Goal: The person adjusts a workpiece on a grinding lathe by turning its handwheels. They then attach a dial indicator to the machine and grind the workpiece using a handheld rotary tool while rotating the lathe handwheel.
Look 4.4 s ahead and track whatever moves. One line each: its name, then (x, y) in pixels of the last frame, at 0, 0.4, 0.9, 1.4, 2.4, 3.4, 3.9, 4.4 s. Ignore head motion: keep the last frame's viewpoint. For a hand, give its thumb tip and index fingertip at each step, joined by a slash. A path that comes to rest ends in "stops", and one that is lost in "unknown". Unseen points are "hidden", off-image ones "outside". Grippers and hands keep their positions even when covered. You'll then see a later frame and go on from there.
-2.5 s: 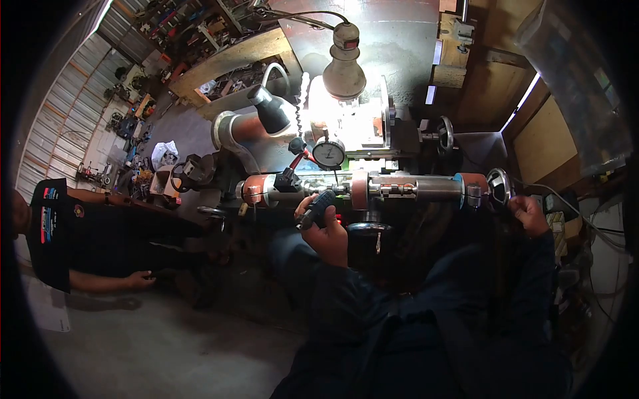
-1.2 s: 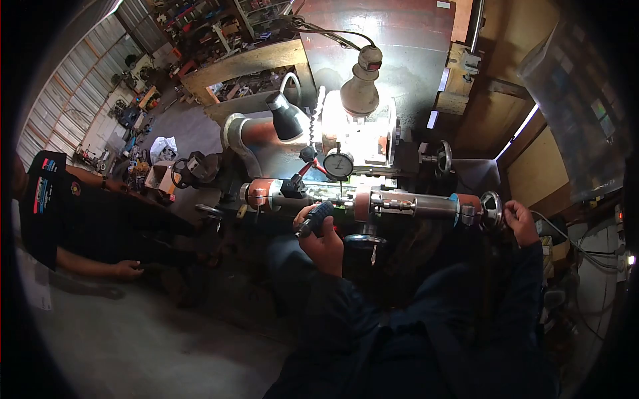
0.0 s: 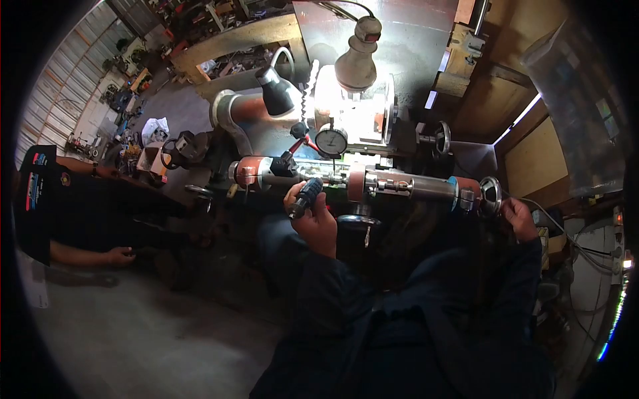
blue and black handheld rotary tool: (306, 198) (308, 196) (307, 196) (306, 196) (323, 194) (327, 197) (303, 206) (299, 207)
left hand: (321, 194)/(306, 186) (321, 192)/(306, 184) (320, 192)/(308, 185) (320, 191)/(305, 184) (339, 193)/(320, 183) (339, 192)/(319, 189) (319, 194)/(300, 194) (311, 197)/(293, 194)
right hand: (503, 206)/(499, 207) (490, 179)/(490, 186) (487, 210)/(481, 208) (488, 211)/(484, 212) (484, 203)/(481, 200) (485, 201)/(481, 199) (485, 203)/(482, 200) (506, 189)/(502, 191)

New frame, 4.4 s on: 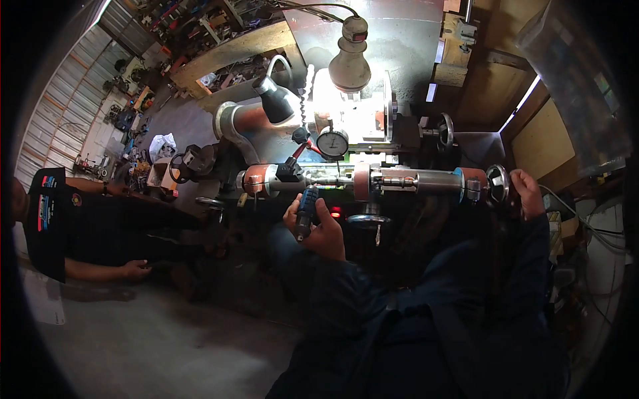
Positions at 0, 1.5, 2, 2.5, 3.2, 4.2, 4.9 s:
blue and black handheld rotary tool: (307, 210) (307, 206) (306, 206) (317, 201) (327, 199) (302, 214) (305, 215)
left hand: (318, 200)/(300, 199) (319, 197)/(300, 192) (318, 200)/(299, 194) (330, 196)/(315, 188) (340, 194)/(324, 187) (315, 205)/(295, 202) (317, 205)/(298, 203)
right hand: (513, 175)/(509, 178) (495, 181)/(490, 181) (493, 193)/(489, 198) (494, 189)/(490, 194) (494, 176)/(490, 176) (494, 184)/(491, 185) (499, 169)/(497, 174)

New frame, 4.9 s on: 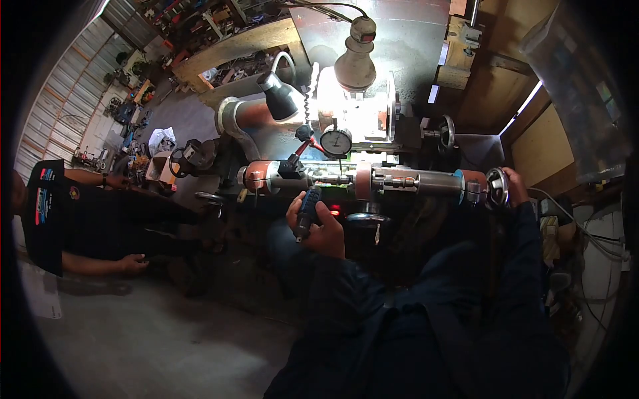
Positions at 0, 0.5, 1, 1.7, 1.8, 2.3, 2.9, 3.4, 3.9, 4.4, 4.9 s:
blue and black handheld rotary tool: (307, 212) (306, 215) (313, 102) (319, 107) (319, 105) (273, 205) (302, 217) (315, 108) hidden (310, 219) (296, 225)
left hand: (319, 202)/(300, 200) (318, 207)/(303, 201) (341, 116)/(317, 109) (336, 117)/(322, 115) (337, 117)/(321, 112) (274, 186)/(281, 197) (303, 204)/(305, 211) (352, 202)/(347, 202) unknown
right hand: (498, 172)/(496, 178) (512, 196)/(506, 198) (492, 193)/(489, 194) (513, 176)/(508, 180) (511, 172)/(506, 176) (495, 197)/(494, 200) (495, 179)/(493, 182) (504, 175)/(502, 178) (491, 192)/(490, 190) (506, 173)/(504, 175) (510, 198)/(508, 198)

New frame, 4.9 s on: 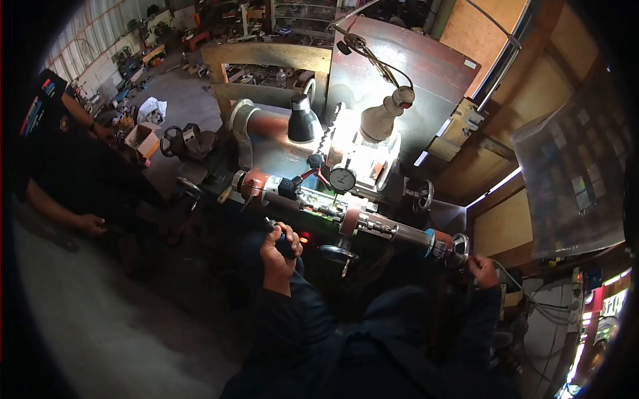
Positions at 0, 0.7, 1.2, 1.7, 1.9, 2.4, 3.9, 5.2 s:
blue and black handheld rotary tool: (282, 240) (283, 233) (281, 229) (283, 225) (288, 225) (299, 222) (321, 219) (294, 229)
left hand: (274, 227)/(283, 228) (276, 237)/(283, 220) (277, 235)/(275, 216) (282, 234)/(276, 211) (289, 233)/(281, 211) (315, 226)/(296, 211) (333, 221)/(319, 211) (313, 225)/(295, 225)
right hand: (469, 260)/(466, 260) (458, 266)/(456, 267) (465, 234)/(461, 238) (456, 268)/(456, 271) (470, 252)/(466, 258) (462, 231)/(463, 235) (466, 242)/(468, 234) (451, 264)/(450, 262)

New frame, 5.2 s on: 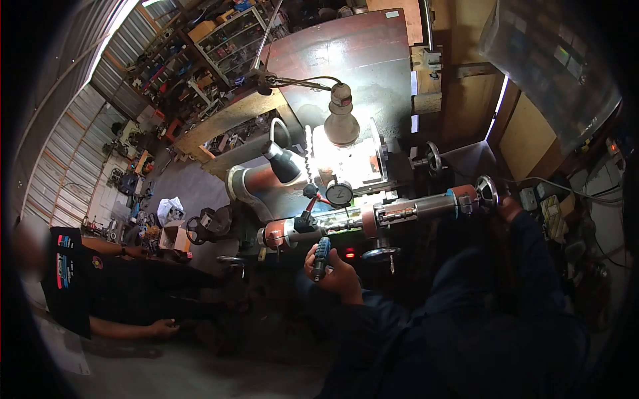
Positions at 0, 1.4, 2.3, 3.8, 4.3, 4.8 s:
blue and black handheld rotary tool: (321, 257) (321, 252) (343, 242) (324, 255) stops
left hand: (335, 246)/(320, 254) (333, 242)/(318, 244) (353, 238)/(338, 233) (337, 244)/(320, 251) stops
right hand: (492, 206)/(491, 204) (494, 205)/(494, 210) (484, 192)/(481, 194) (500, 208)/(497, 210) (485, 180)/(484, 185) (491, 209)/(488, 208)

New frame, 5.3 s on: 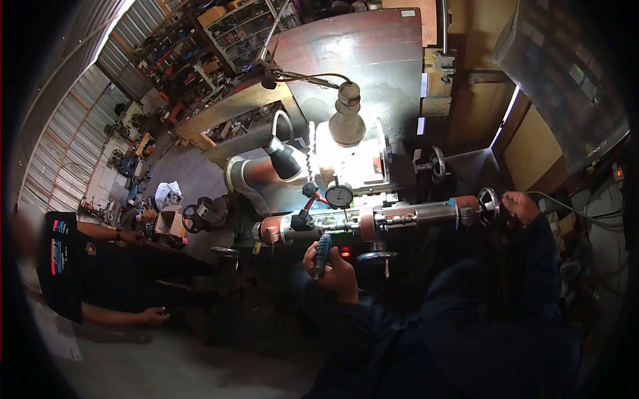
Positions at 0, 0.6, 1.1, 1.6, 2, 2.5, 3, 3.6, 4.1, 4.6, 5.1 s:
blue and black handheld rotary tool: (321, 255) (321, 255) (321, 253) (334, 247) (340, 244) (330, 259) (326, 258) (331, 253) (333, 250) (326, 257) (321, 257)
left hand: (335, 246)/(316, 250) (334, 249)/(315, 247) (333, 246)/(313, 244) (349, 241)/(331, 237) (354, 239)/(335, 236) (345, 247)/(326, 251) (339, 249)/(319, 252) (343, 244)/(327, 244) (345, 241)/(328, 240) (337, 247)/(322, 248) (332, 250)/(318, 249)
right hand: (502, 201)/(502, 208) (486, 207)/(484, 208) (493, 219)/(493, 223) (487, 208)/(484, 207) (486, 202)/(482, 203) (486, 207)/(484, 207) (502, 208)/(501, 213) (501, 223)/(498, 225) (499, 193)/(496, 197) (487, 207)/(486, 209) (504, 210)/(501, 215)

